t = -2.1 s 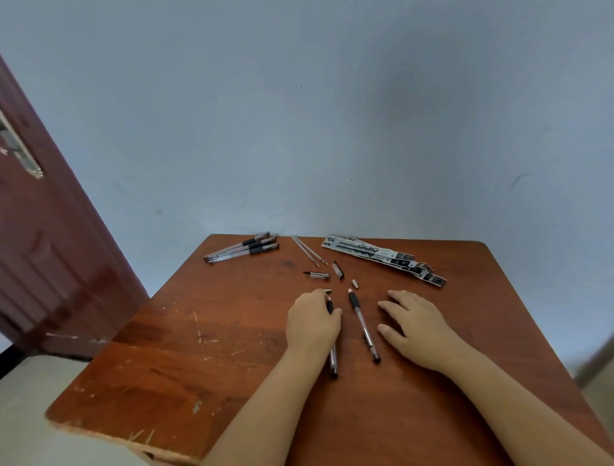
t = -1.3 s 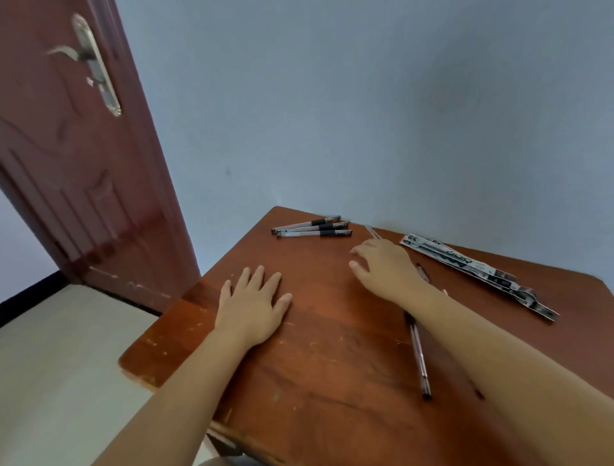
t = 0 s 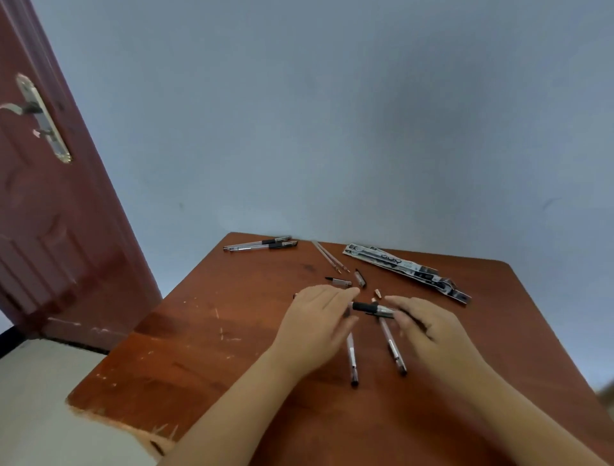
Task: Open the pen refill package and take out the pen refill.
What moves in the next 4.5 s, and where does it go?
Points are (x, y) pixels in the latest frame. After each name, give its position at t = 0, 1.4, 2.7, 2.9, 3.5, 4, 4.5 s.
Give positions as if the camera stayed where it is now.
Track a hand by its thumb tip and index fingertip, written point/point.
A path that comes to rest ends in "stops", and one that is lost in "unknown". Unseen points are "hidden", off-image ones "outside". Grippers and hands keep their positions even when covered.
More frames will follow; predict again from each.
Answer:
clear pen with black grip: (353, 306) (346, 319) (275, 297) (273, 301) (306, 301) (337, 307) (339, 305)
clear pen cap with black clip: (408, 315) (397, 313) (336, 278) (316, 281) stops
silver pen tip cone: hidden hidden (304, 270) (300, 278) (337, 282) (376, 310) (378, 306)
left hand: (355, 313)/(356, 293) (386, 316)/(384, 316) (292, 270)/(297, 266) (288, 276)/(295, 270) (328, 281)/(329, 272) (364, 311)/(364, 311) (363, 304)/(365, 297)
right hand: (391, 311)/(377, 295) (394, 314)/(390, 301) (340, 281)/(340, 282) (314, 278)/(317, 276) (357, 283)/(346, 279) (374, 298)/(376, 320) (375, 295)/(379, 318)

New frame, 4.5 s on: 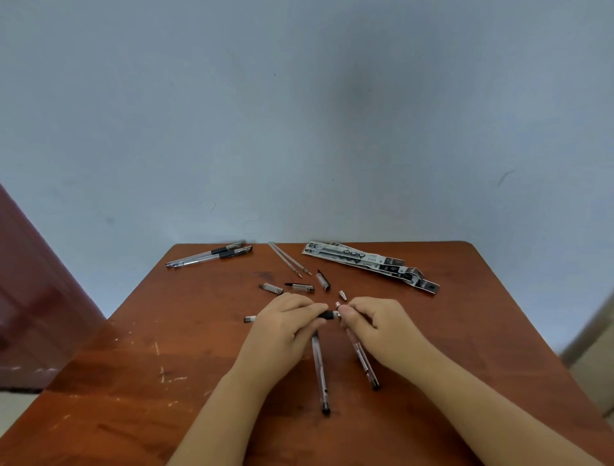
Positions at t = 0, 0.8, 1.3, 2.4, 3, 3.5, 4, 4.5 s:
clear pen with black grip: (297, 317) (293, 316) (292, 317) (239, 307) (229, 316) (269, 322) (235, 315) (275, 357)
silver pen tip cone: (339, 314) (342, 310) (340, 312) (346, 306) (292, 305) stops
thin clear pen refill: hidden hidden hidden hidden hidden (317, 318) (322, 290) (291, 264)
left hand: (322, 315)/(325, 305) (318, 313)/(321, 302) (318, 316)/(320, 308) (267, 287)/(270, 272) (253, 283)/(259, 269) (306, 319)/(315, 307) (264, 298)/(270, 283) (286, 311)/(279, 303)
right hand: (334, 302)/(342, 326) (335, 317)/(319, 293) (326, 318)/(321, 285) (339, 313)/(330, 303) (286, 335)/(288, 322) (310, 319)/(307, 321) (361, 291)/(359, 288) (307, 264)/(309, 268)

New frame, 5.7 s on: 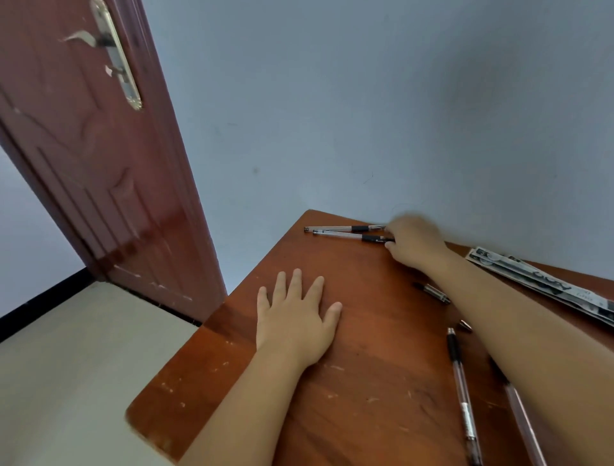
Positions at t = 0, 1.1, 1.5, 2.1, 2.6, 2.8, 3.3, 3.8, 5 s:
clear pen with black grip: (353, 236) (567, 364) (547, 382) (406, 322) (353, 322) (364, 327) (455, 367) (474, 358) (479, 378)
clear pen cap with black clip: hidden outside (613, 386) (524, 339) (420, 294) stops
silver pen tip cone: hidden hidden hidden (469, 298) (406, 300) (418, 311) (518, 382) (535, 377) (547, 385)
left hand: (336, 295)/(320, 265) outside/(590, 363) (609, 386)/(565, 387) (453, 287)/(452, 277) (389, 288)/(389, 268) (401, 295)/(401, 283) (497, 388)/(478, 376) (511, 375)/(490, 363) (545, 396)/(515, 367)
right hand: (383, 236)/(387, 232) outside outside (533, 353)/(522, 342) (418, 285)/(421, 278) (445, 286)/(432, 280) (507, 356)/(528, 393) (535, 352)/(531, 378) (533, 367)/(527, 372)

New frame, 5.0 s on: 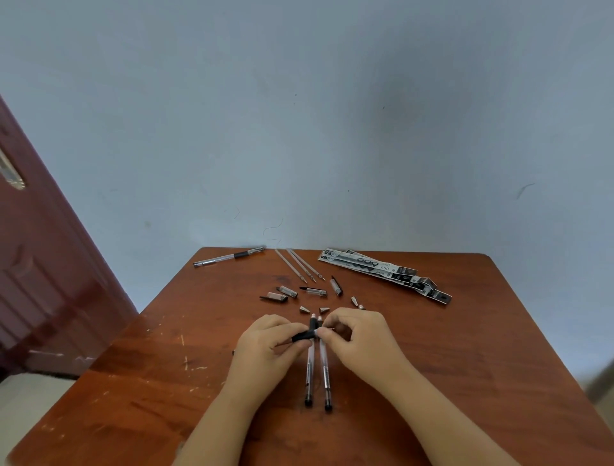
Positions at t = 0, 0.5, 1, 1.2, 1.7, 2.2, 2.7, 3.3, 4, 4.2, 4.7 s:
clear pen with black grip: (280, 341) (282, 341) (280, 341) (279, 341) (239, 334) (240, 338) (256, 333) (286, 337) (249, 331) (255, 333) (307, 361)
silver pen tip cone: (319, 332) (325, 333) (321, 333) (326, 330) (330, 331) (286, 313) (289, 311) stops
thin clear pen refill: hidden hidden hidden hidden hidden hidden hidden (329, 335) (340, 294) (346, 283) (331, 281)
left hand: (312, 339)/(313, 328) (314, 344)/(311, 329) (311, 341)/(310, 327) (307, 341)/(308, 326) (249, 302)/(249, 290) (242, 303)/(247, 292) (266, 308)/(271, 294) (302, 346)/(308, 331) (267, 315)/(267, 299) (273, 312)/(271, 295) (304, 312)/(292, 308)
right hand: (314, 324)/(316, 329) (313, 325)/(306, 318) (312, 324)/(305, 313) (318, 323)/(311, 320) (324, 331)/(316, 335) (281, 329)/(277, 314) (295, 303)/(296, 296) (326, 345)/(320, 341) (375, 300)/(370, 295) (375, 295)/(372, 294) (351, 289)/(352, 285)

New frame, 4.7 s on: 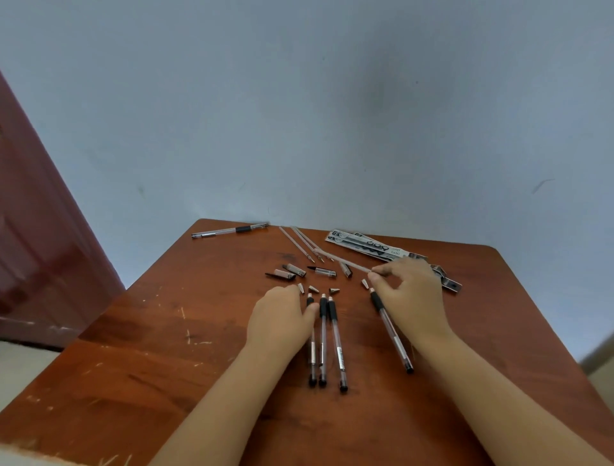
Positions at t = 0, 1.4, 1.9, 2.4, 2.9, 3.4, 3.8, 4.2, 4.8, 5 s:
clear pen with black grip: (230, 231) (230, 231) (232, 251) (309, 294) (328, 318) (324, 324) (304, 316) (286, 306) (204, 320) (203, 319)
clear pen cap with black clip: hidden (258, 226) (264, 238) (353, 286) (376, 311) (374, 314) (389, 298) (382, 298) (281, 279) (271, 279)
silver pen tip cone: hidden hidden hidden hidden hidden hidden (348, 297) (332, 285) (242, 287) (240, 287)
thin clear pen refill: (345, 262) (315, 246) stops
left hand: (317, 292)/(302, 287) (239, 233)/(237, 223) (238, 241)/(238, 241) (339, 290)/(332, 296) (367, 313)/(356, 310) (372, 311)/(363, 311) (337, 298)/(341, 296) (321, 295)/(322, 295) (227, 284)/(234, 275) (224, 284)/(230, 274)
right hand: (368, 271)/(369, 268) (323, 278)/(327, 247) (324, 278)/(328, 254) (361, 276)/(348, 270) (381, 314)/(372, 304) (381, 316)/(369, 306) (390, 303)/(393, 292) (383, 310)/(379, 294) (270, 276)/(276, 268) (258, 280)/(270, 275)

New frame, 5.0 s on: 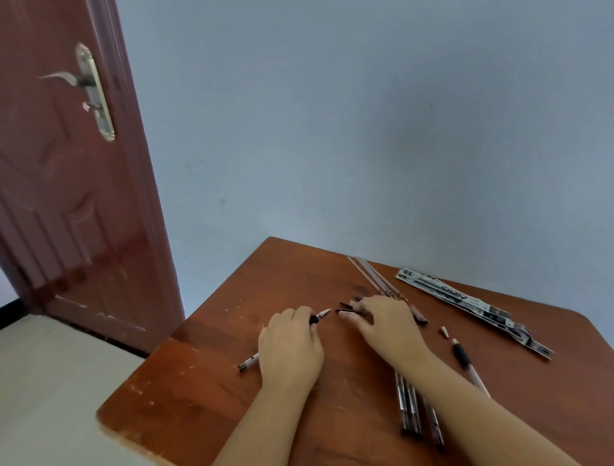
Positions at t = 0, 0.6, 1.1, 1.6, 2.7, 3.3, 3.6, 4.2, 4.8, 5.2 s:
clear pen with black grip: (286, 339) (343, 351) (364, 375) (362, 374) (361, 371) (355, 368) (315, 349) (304, 352) (332, 358) (309, 344)
silver pen tip cone: (324, 313) (391, 347) (412, 373) (411, 374) (417, 373) (418, 368) (428, 351) (357, 324) (362, 325) (362, 325)
thin clear pen refill: hidden hidden hidden hidden hidden hidden hidden hidden (379, 351) (398, 324)
left hand: (311, 308)/(314, 299) (375, 352)/(378, 343) (405, 376)/(403, 363) (411, 371)/(399, 360) (399, 374)/(394, 361) (394, 370)/(388, 360) (349, 324)/(350, 318) (335, 316)/(335, 312) (378, 361)/(375, 359) (344, 326)/(346, 315)
right hand: (340, 309)/(349, 305) (392, 330)/(382, 328) (412, 364)/(403, 374) (408, 360)/(413, 392) (409, 375)/(391, 348) (412, 367)/(398, 358) (422, 354)/(414, 339) (351, 318)/(347, 305) (376, 349)/(365, 340) (448, 328)/(443, 322)

